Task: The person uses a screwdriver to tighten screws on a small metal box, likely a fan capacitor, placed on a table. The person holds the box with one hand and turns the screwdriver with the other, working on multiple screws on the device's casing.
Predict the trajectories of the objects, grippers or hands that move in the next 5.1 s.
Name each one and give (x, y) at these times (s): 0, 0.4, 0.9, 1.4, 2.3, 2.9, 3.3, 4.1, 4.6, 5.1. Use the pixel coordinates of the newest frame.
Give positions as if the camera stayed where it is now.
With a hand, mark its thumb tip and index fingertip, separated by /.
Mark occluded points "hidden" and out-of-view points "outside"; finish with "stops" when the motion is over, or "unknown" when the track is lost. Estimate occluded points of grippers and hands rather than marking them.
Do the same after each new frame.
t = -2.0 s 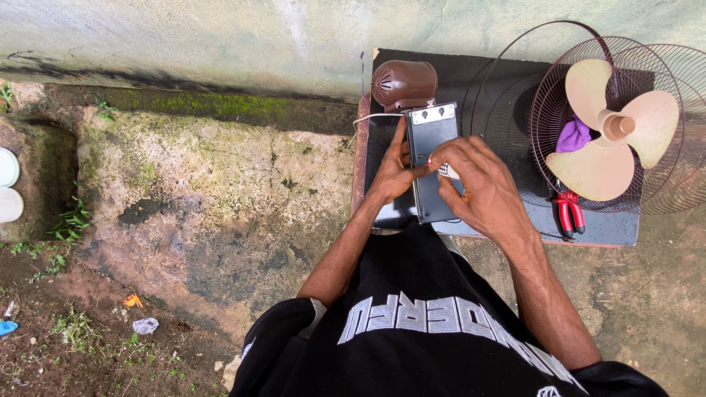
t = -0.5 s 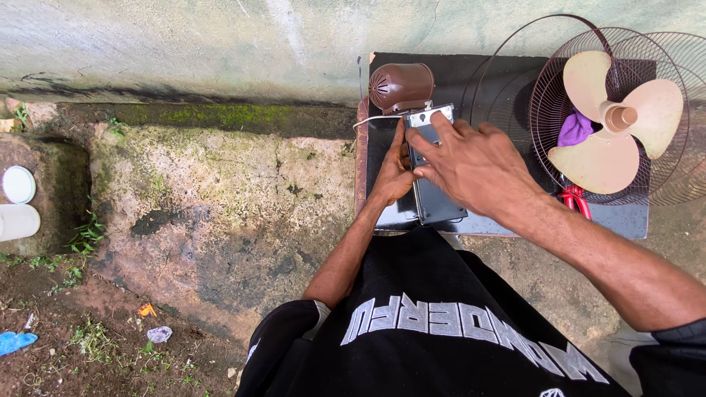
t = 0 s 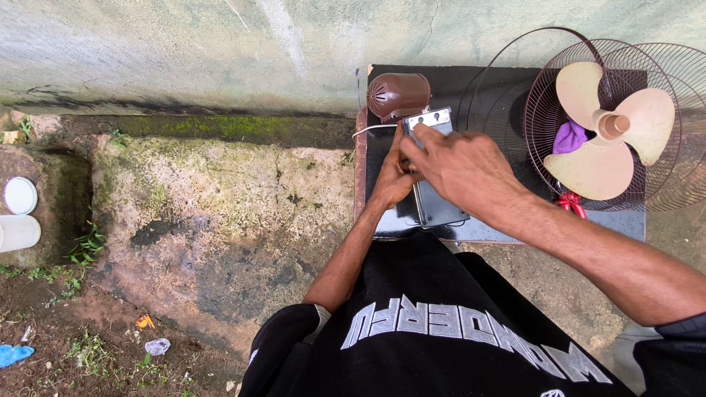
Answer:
red and white screwdriver: (423, 163) (424, 160) (424, 161) (424, 161) (427, 160) (430, 159) (430, 162) (426, 174) (437, 175) (432, 167)
right hand: (430, 161)/(420, 140) (425, 168)/(432, 135) (429, 173)/(415, 152) (423, 175)/(439, 150) (432, 191)/(422, 166) (435, 174)/(443, 146) (435, 178)/(451, 156) (437, 201)/(429, 174) (432, 189)/(451, 158) (421, 177)/(453, 168)

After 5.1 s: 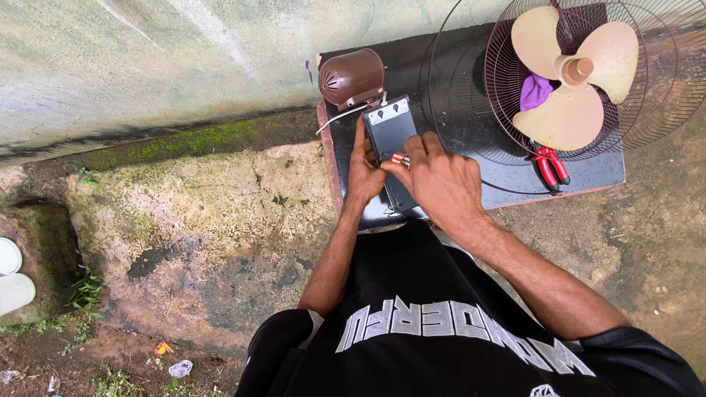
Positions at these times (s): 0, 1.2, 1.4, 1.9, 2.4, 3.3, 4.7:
fan body with dark back plate and brown motor: (394, 148) (394, 132) (393, 137) stops
red and white screwdriver: (398, 159) (453, 106) (452, 104) (459, 98) (445, 107) (429, 107) (454, 118)
left hand: (394, 163)/(360, 115) (391, 138)/(363, 123) (393, 137)/(373, 131) (405, 139)/(373, 131) stops
right hand: (389, 171)/(420, 155) (442, 122)/(449, 113) (443, 119)/(447, 117) (427, 118)/(430, 111) (418, 126)/(416, 121) (408, 125)/(409, 125) (457, 126)/(470, 106)

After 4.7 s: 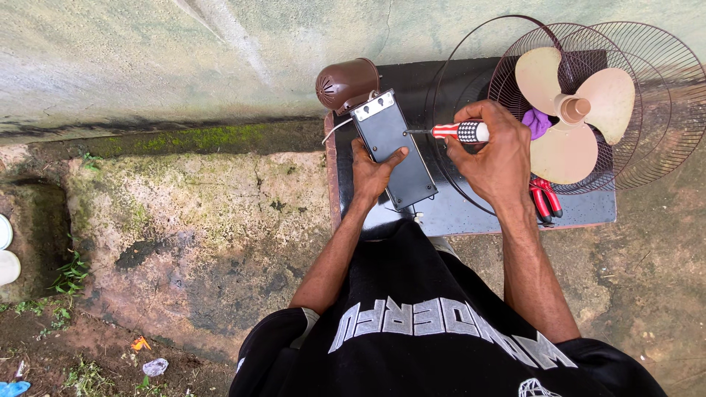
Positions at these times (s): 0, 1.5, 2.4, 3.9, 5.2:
red and white screwdriver: (448, 131) (417, 145) (418, 133) (429, 133) hidden
right hand: (450, 138)/(462, 122) (417, 153)/(413, 128) (424, 127)/(446, 113) (435, 137)/(456, 113) (423, 138)/(439, 126)

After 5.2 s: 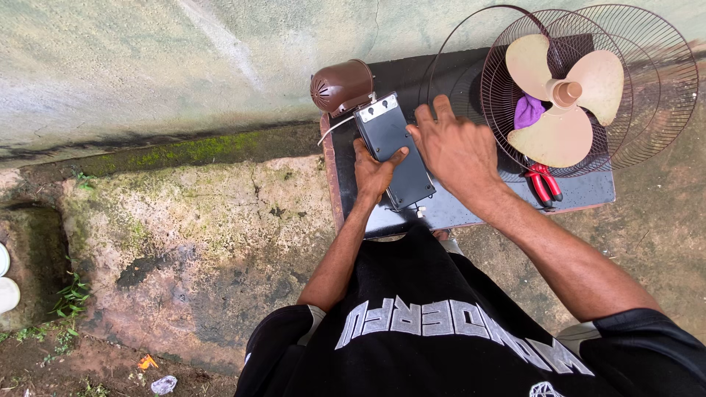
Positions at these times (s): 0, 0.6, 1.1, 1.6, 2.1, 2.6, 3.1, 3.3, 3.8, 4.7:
red and white screwdriver: hidden (428, 132) (428, 133) (428, 133) (423, 134) (428, 134) (422, 134) (426, 134) (415, 139) (420, 137)
right hand: (419, 135)/(435, 122) (432, 140)/(446, 112) (434, 143)/(443, 117) (432, 137)/(449, 110) (428, 140)/(450, 120) (429, 130)/(453, 123) (427, 142)/(433, 124) (420, 134)/(449, 121) (416, 151)/(420, 133) (417, 146)/(431, 129)

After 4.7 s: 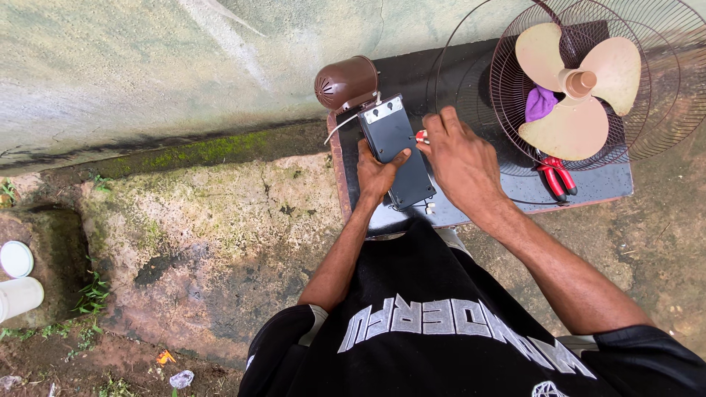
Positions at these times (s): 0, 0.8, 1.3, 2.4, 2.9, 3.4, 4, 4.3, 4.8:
fan body with dark back plate and brown motor: (396, 151) (397, 151) (396, 146) (365, 133) (352, 118) (383, 142) (388, 137) stops
red and white screwdriver: (421, 137) (424, 137) (436, 138) (453, 129) (451, 124) (455, 114) (447, 152) (444, 156) (449, 150)
left hand: (409, 152)/(379, 141) (410, 151)/(381, 139) (408, 147)/(379, 137) (370, 143)/(342, 120) (345, 122)/(343, 110) (395, 164)/(369, 133) (401, 156)/(375, 128) (401, 151)/(374, 126) (405, 150)/(377, 123)
right hand: (418, 146)/(433, 128) (425, 146)/(434, 126) (428, 139)/(447, 133) (446, 142)/(452, 135) (446, 132)/(452, 129) (424, 127)/(423, 122) (429, 172)/(427, 170) (433, 174)/(432, 173) (435, 170)/(440, 165)

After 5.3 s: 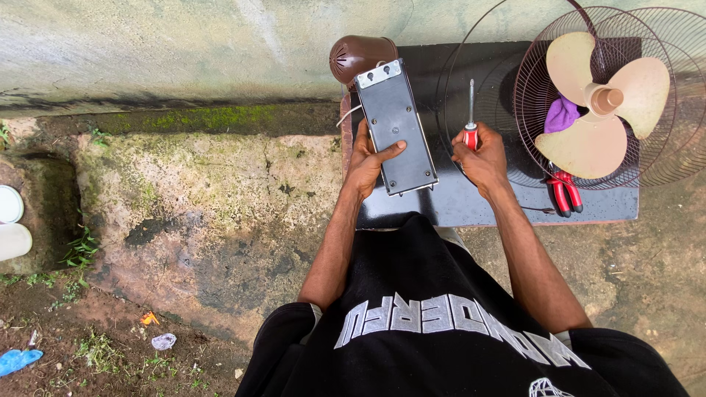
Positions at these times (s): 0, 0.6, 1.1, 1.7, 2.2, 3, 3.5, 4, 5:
fan body with dark back plate and brown motor: (395, 127) (387, 127) (399, 125) (423, 114) stops
red and white screwdriver: (471, 128) (410, 83) (446, 85) (461, 159) (463, 159) (517, 151) (511, 160) (506, 162) (485, 155)
left hand: (403, 148)/(379, 115) (395, 144)/(384, 130) (411, 143)/(394, 125) (439, 136)/(417, 119) stops
right hand: (455, 145)/(455, 138) (406, 94)/(409, 88) (424, 95)/(426, 100) (444, 171)/(442, 168) (443, 174)/(451, 163) (518, 156)/(534, 144) (514, 162)/(527, 154) (508, 165)/(518, 154) (475, 165)/(492, 143)

